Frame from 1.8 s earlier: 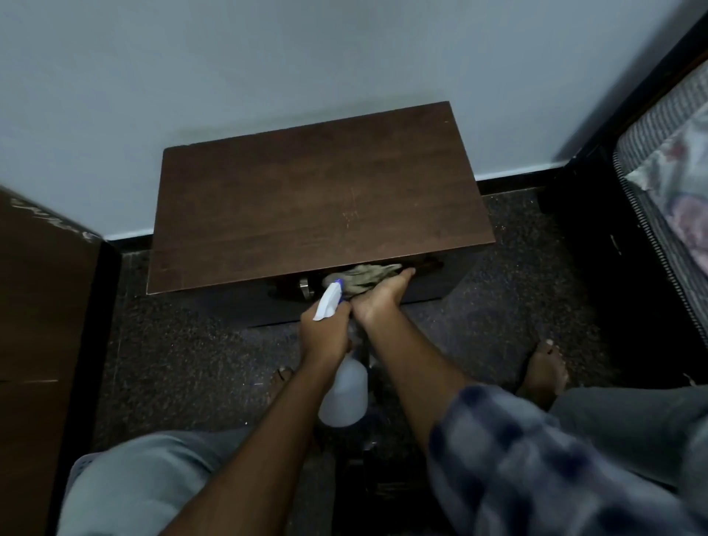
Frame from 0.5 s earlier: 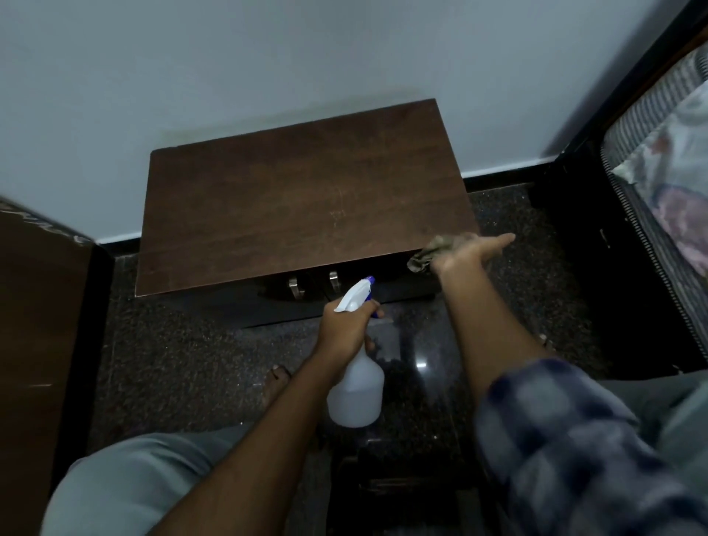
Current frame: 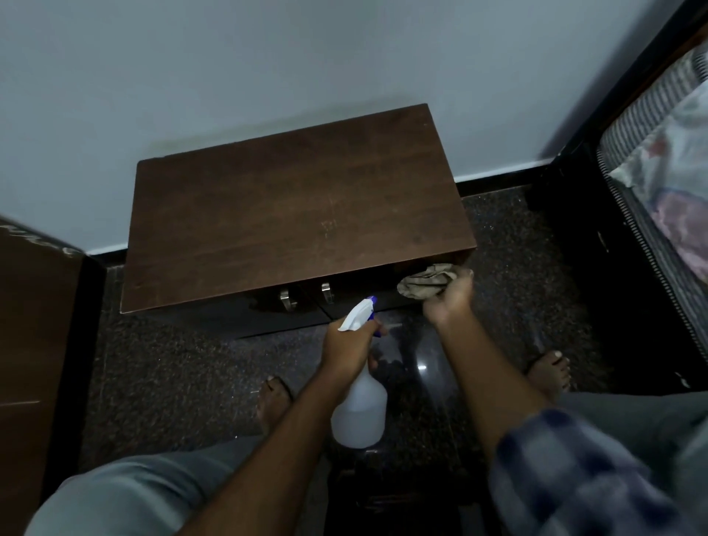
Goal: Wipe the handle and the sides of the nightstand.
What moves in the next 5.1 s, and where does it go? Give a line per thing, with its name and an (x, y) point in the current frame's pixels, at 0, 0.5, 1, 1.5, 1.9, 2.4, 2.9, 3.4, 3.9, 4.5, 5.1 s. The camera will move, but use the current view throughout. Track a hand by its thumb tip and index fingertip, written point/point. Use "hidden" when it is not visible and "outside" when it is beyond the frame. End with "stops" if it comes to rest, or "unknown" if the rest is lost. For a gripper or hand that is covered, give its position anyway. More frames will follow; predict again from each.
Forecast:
white spray bottle with blue nozzle: (361, 396) (383, 382) (372, 380) (376, 374) (381, 371) (380, 376) (375, 375) (369, 421) (359, 397) (344, 385) (342, 387)
green checked cloth: (427, 282) (434, 313) (406, 287) (411, 296) (421, 295) (407, 300) (393, 307) (405, 350) (383, 295) (341, 304) (351, 309)
left hand: (376, 324)/(382, 325) (397, 318)/(400, 311) (387, 319)/(387, 305) (390, 317)/(393, 317) (389, 314)/(385, 301) (384, 323)/(385, 317) (372, 327)/(377, 323) (367, 357)/(362, 335) (350, 338)/(352, 334) (332, 340)/(335, 333) (330, 345)/(330, 333)
right hand: (462, 261)/(430, 259) (463, 302)/(438, 296) (459, 264)/(428, 264) (457, 273)/(423, 271) (468, 278)/(432, 269) (450, 281)/(418, 276) (413, 287)/(396, 289) (428, 334)/(418, 346) (430, 275)/(403, 277) (389, 284)/(357, 280) (394, 289)/(361, 288)

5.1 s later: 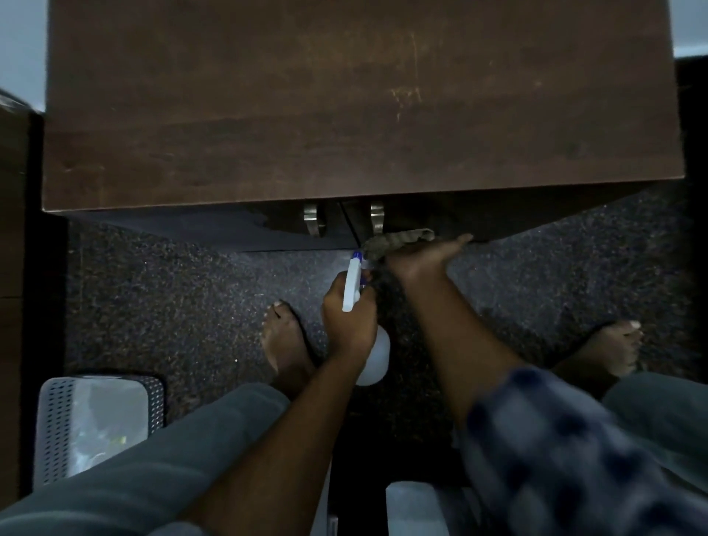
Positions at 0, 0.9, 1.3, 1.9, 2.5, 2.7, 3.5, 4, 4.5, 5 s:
white spray bottle with blue nozzle: (375, 349) (373, 344) (386, 404) (391, 352) (343, 368) (329, 400) (242, 420) (218, 407) (216, 399) (210, 378)
green checked cloth: (395, 241) (375, 244) (437, 306) (461, 241) (363, 257) (369, 286) (236, 241) (165, 219) (187, 254) (225, 218)
left hand: (363, 289)/(367, 276) (357, 288)/(362, 287) (387, 314)/(386, 299) (388, 289)/(395, 283) (321, 302)/(326, 297) (305, 311)/(312, 301) (210, 337)/(199, 319) (178, 336)/(172, 319) (166, 328)/(150, 313) (151, 319)/(139, 301)
right hand: (467, 223)/(413, 213) (382, 225)/(388, 233) (459, 288)/(440, 285) (535, 225)/(484, 214) (373, 232)/(364, 239) (394, 269)/(359, 262) (281, 236)/(253, 211) (226, 222)/(178, 192) (211, 221)/(186, 210) (275, 242)/(246, 225)

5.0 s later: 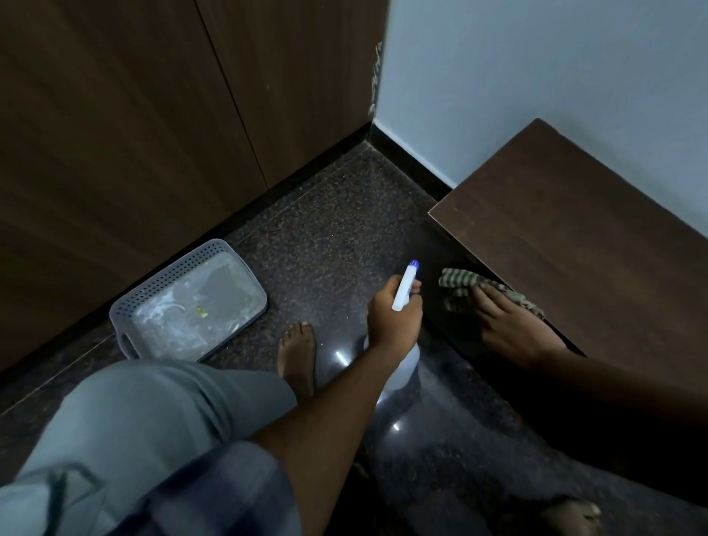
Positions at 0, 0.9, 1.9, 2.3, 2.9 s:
white spray bottle with blue nozzle: (406, 360) (407, 362) (396, 361) (389, 351) (379, 351)
green checked cloth: (478, 288) (437, 252) (426, 269) (404, 246) (418, 299)
left hand: (410, 300)/(419, 289) (415, 294)/(421, 289) (397, 305)/(406, 297) (392, 297)/(399, 290) (386, 302)/(386, 295)
right hand: (494, 327)/(484, 302) (458, 288)/(433, 273) (437, 303)/(416, 280) (411, 280)/(397, 255) (426, 317)/(409, 299)

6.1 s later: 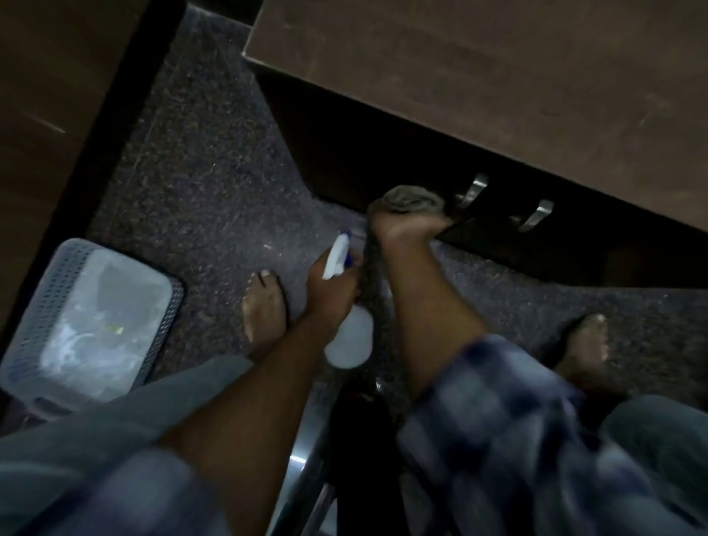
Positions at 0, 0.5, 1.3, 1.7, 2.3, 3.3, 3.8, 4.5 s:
white spray bottle with blue nozzle: hidden hidden (411, 338) (393, 363) (392, 382) (461, 347) (438, 345) (505, 350)
green checked cloth: hidden hidden (487, 296) (490, 200) (436, 201) (566, 236) (531, 218) outside

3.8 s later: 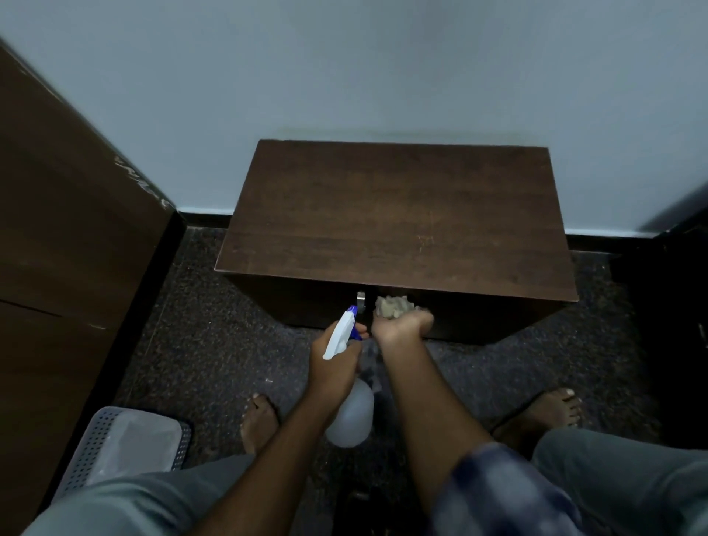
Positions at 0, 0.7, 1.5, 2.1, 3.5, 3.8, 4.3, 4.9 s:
white spray bottle with blue nozzle: (353, 402) (350, 383) (301, 308) (239, 298) (421, 305) (336, 322) (187, 341) (148, 311)
green checked cloth: (396, 307) (477, 214) (395, 211) (280, 184) (541, 241) (457, 247) (254, 246) (321, 198)
left hand: (352, 350)/(359, 332) (350, 324)/(362, 294) (311, 247)/(324, 245) (245, 236)/(256, 230) (445, 240)/(453, 240) (351, 258)/(363, 255) (185, 279)/(198, 274) (129, 216)/(142, 200)
right hand: (416, 307)/(406, 296) (470, 211)/(458, 212) (384, 225)/(390, 206) (259, 217)/(271, 212) (513, 259)/(527, 237) (414, 263)/(438, 239) (244, 274)/(234, 252) (352, 148)/(314, 143)

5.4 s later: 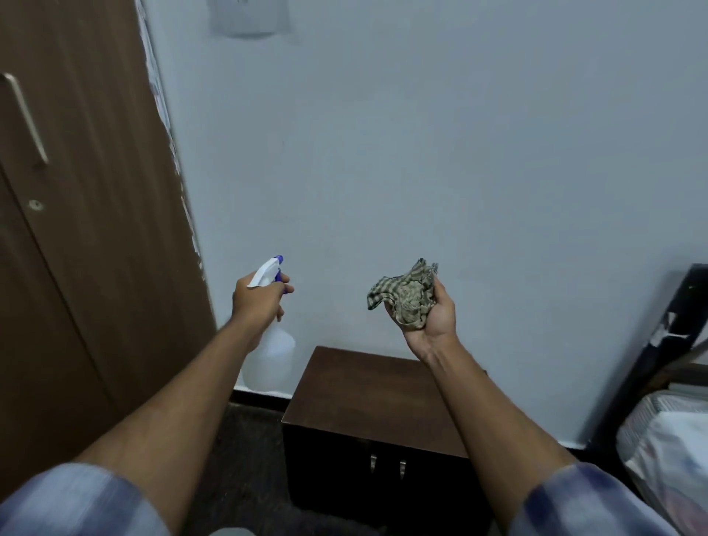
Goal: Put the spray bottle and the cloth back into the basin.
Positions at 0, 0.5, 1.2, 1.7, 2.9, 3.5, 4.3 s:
white spray bottle with blue nozzle: (271, 345) (260, 322) (172, 342) outside outside outside outside
green checked cloth: (406, 295) (421, 263) (333, 238) (40, 312) (50, 471) outside outside
left hand: (276, 290)/(283, 284) (263, 268)/(272, 258) (165, 279)/(179, 266) outside outside outside outside
right hand: (429, 276)/(412, 270) (441, 245)/(431, 237) (355, 218)/(335, 212) (75, 271)/(22, 279) (83, 423)/(45, 446) outside outside

